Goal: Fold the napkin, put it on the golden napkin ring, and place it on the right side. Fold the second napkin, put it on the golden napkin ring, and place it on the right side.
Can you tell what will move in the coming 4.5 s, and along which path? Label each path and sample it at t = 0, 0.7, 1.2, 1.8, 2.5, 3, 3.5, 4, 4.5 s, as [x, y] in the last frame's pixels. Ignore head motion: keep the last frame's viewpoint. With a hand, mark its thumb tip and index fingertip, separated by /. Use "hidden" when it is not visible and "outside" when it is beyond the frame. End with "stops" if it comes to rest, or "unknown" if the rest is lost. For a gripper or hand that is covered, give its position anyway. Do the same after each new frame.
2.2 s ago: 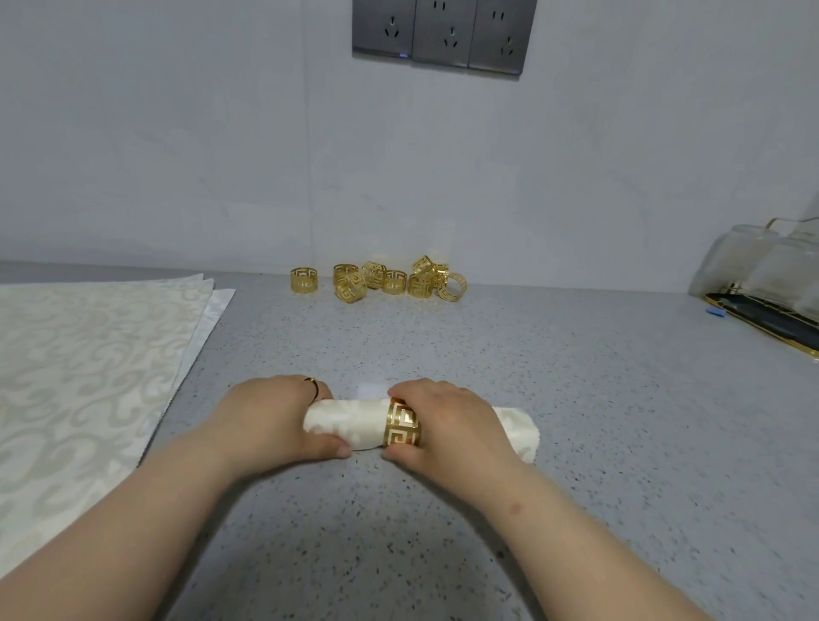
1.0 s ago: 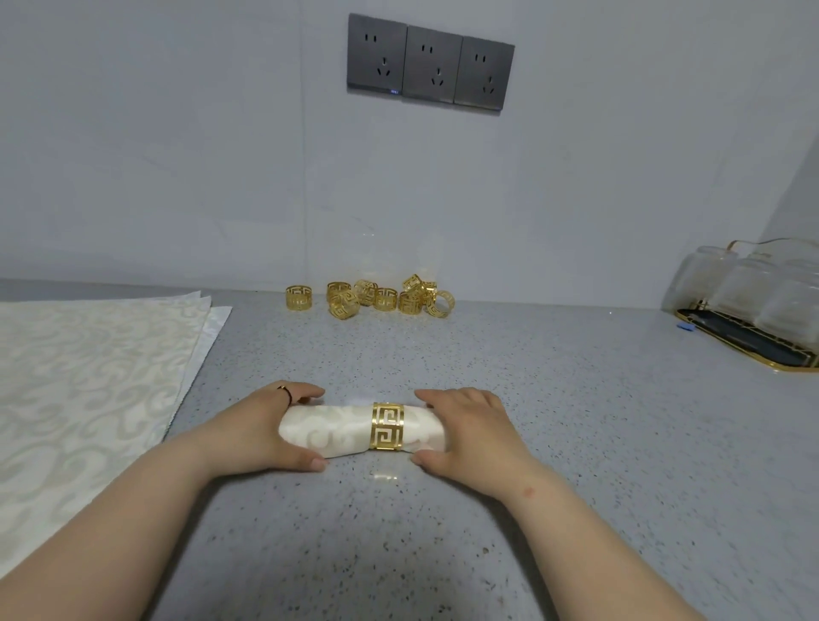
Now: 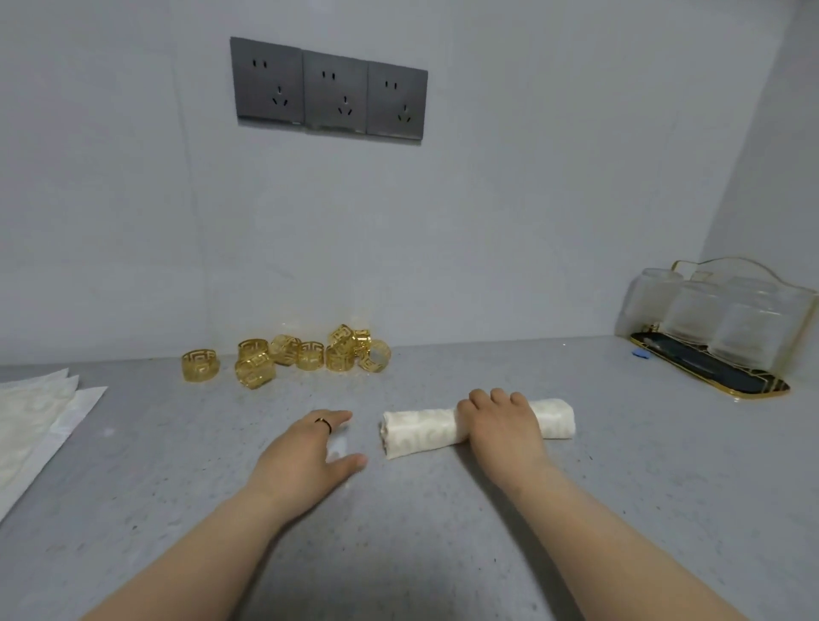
cream patterned napkin: [476, 425] [475, 345] [473, 341] [479, 346] stops
cream patterned napkin: [23, 423] [23, 423] [23, 423] [23, 423] [23, 423] outside outside outside outside
left hand: [373, 442]/[357, 391] [364, 447]/[369, 410] [367, 444]/[366, 406] [306, 444]/[315, 452] unknown
right hand: [493, 492]/[478, 455] [481, 343]/[473, 334] [482, 353]/[474, 329] [354, 546]/[364, 494] [335, 566]/[365, 506] [337, 568]/[364, 509] outside outside outside

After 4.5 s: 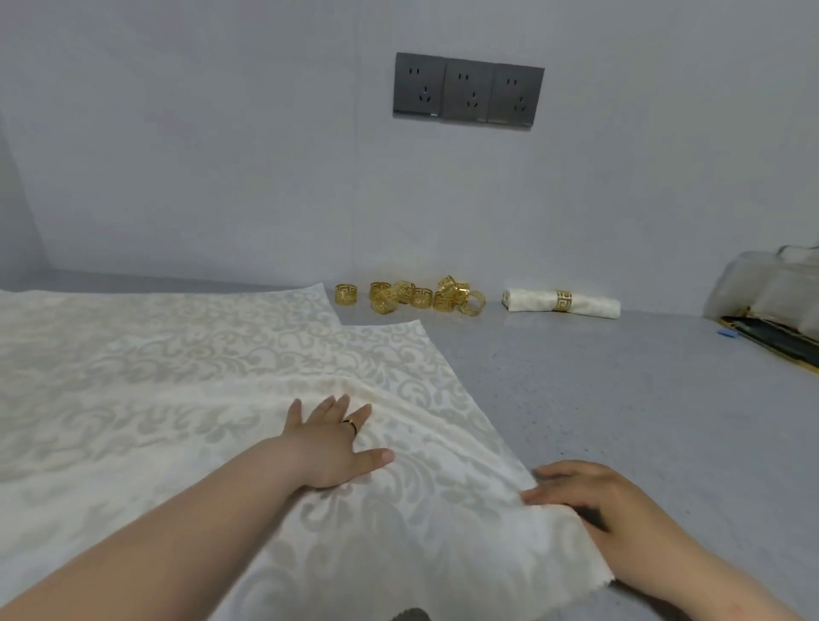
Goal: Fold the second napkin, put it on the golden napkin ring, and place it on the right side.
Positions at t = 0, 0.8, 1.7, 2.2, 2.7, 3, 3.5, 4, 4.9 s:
cream patterned napkin: [320, 435] [342, 434] [420, 443] [421, 452] [422, 449] [401, 453] [391, 471] [394, 453] [426, 448]
left hand: [390, 449]/[367, 399] [158, 413]/[146, 384] [68, 394]/[74, 370] [243, 397]/[251, 401] [302, 335]/[304, 327] [352, 431]/[335, 381] outside/[425, 515] [336, 604]/outside [261, 403]/[263, 374]
right hand: [550, 529]/[526, 526] [545, 430]/[538, 441] [565, 414]/[585, 429] [588, 425]/[593, 437] [602, 470]/[614, 498] [608, 470]/[621, 500] [615, 458]/[622, 497] [709, 423]/[699, 448] [632, 466]/[645, 509]

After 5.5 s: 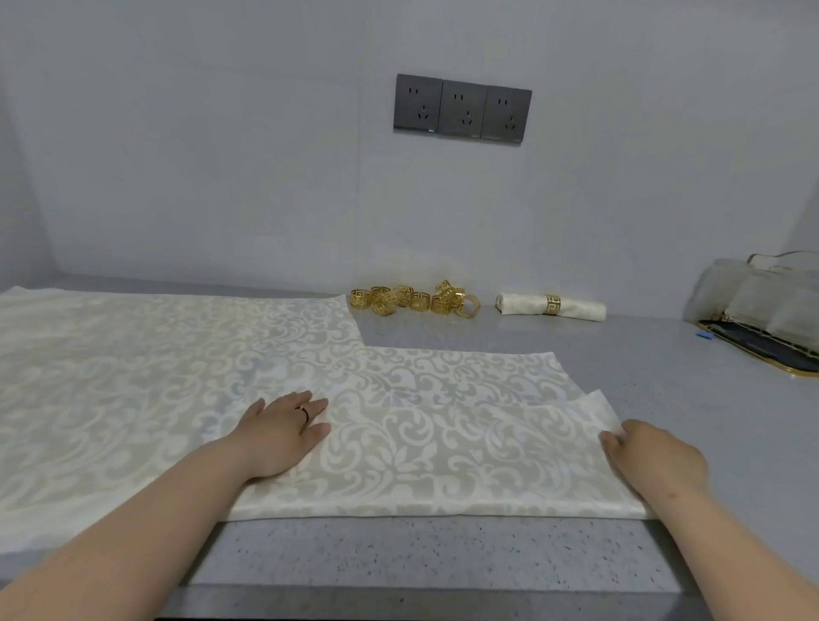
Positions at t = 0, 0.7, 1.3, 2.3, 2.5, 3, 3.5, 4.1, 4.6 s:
cream patterned napkin: [429, 435] [435, 423] [454, 422] [462, 392] [461, 392] [472, 386] [467, 385] [467, 385] [467, 416]
left hand: [327, 417]/[326, 390] [250, 393]/[246, 373] [328, 392]/[326, 366] [352, 382]/[376, 367] [348, 379]/[374, 365] [352, 385]/[372, 366] [367, 392]/[368, 362] [338, 376]/[315, 349] [296, 403]/[278, 409]
right hand: [609, 421]/[624, 452] [493, 420]/[499, 389] [496, 405]/[494, 384] [463, 336]/[462, 341] [463, 340]/[457, 340] [426, 354]/[422, 330] [448, 412]/[430, 383] [575, 409]/[583, 383] [558, 427]/[585, 398]

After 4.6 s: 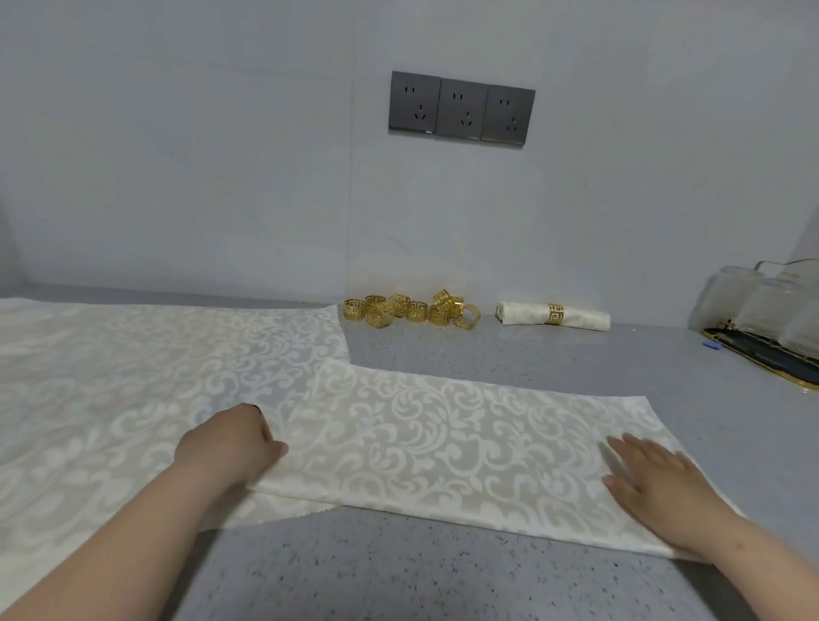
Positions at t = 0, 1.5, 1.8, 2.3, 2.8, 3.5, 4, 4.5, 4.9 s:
cream patterned napkin: [473, 451] [521, 519] [532, 515] [512, 454] [501, 488] stops
left hand: [284, 434]/[262, 444] [484, 436]/[485, 349] [541, 522]/[461, 365] [326, 438]/[374, 419] [358, 566]/[392, 535] [389, 520]/[415, 533] [445, 497]/[436, 444] [488, 584]/[444, 464] [457, 438]/[432, 408]
right hand: [574, 463]/[600, 424] [468, 346]/[435, 391] [462, 400]/[455, 389] [540, 344]/[524, 325] [580, 499]/[567, 487] [595, 454]/[586, 461] [547, 436]/[532, 420] [532, 515]/[535, 465] [582, 555]/[536, 464]

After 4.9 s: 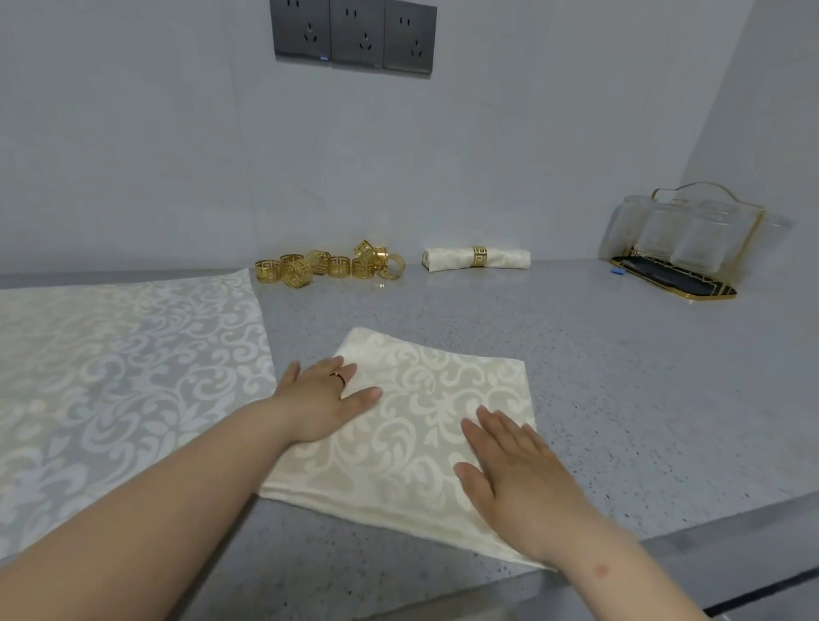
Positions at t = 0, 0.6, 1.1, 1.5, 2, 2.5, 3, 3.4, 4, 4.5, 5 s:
cream patterned napkin: [409, 433] [409, 433] [434, 426] [414, 421] [397, 420] [367, 457] [369, 434] [370, 431] [371, 437] [382, 412] [375, 403]
left hand: [378, 388]/[354, 362] [431, 365]/[420, 359] [348, 532]/[375, 525] [314, 401]/[345, 380] [303, 454]/[305, 478] [247, 574]/[267, 541] [262, 448]/[253, 458] [278, 456]/[259, 430] [272, 514]/[277, 502] [281, 418]/[262, 432] [273, 388]/[271, 374]
right hand: [488, 479]/[457, 400] [477, 465]/[455, 392] [464, 440]/[464, 437] [416, 601]/[389, 465] [328, 544]/[339, 515] [489, 517]/[482, 547] [478, 431]/[482, 454] [475, 424]/[480, 414] [475, 511]/[456, 449] [486, 410]/[480, 411] [470, 391]/[478, 369]

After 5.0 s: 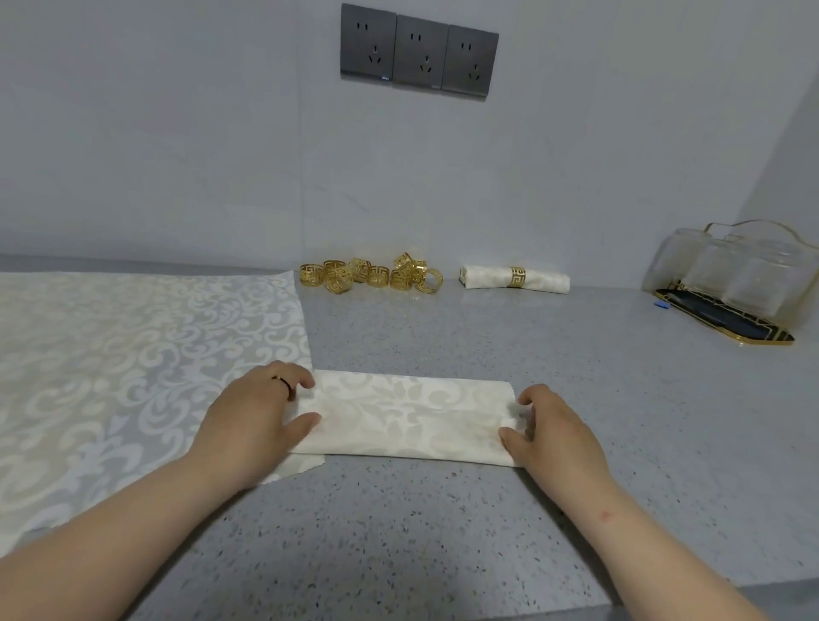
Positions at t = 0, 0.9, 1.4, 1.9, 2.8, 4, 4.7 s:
cream patterned napkin: [409, 416] [427, 485] [420, 443] [422, 442] [413, 434] [269, 366] [269, 369]
left hand: [315, 392]/[315, 377] [298, 586]/[333, 504] [324, 390]/[318, 369] [447, 478]/[435, 483] [470, 436]/[464, 389] [312, 332]/[310, 331] [310, 330]/[307, 335]
right hand: [504, 415]/[514, 394] [545, 500]/[524, 502] [520, 417]/[529, 406] [508, 425]/[519, 406] [498, 426]/[477, 420] [352, 286]/[367, 281] [322, 270]/[348, 256]

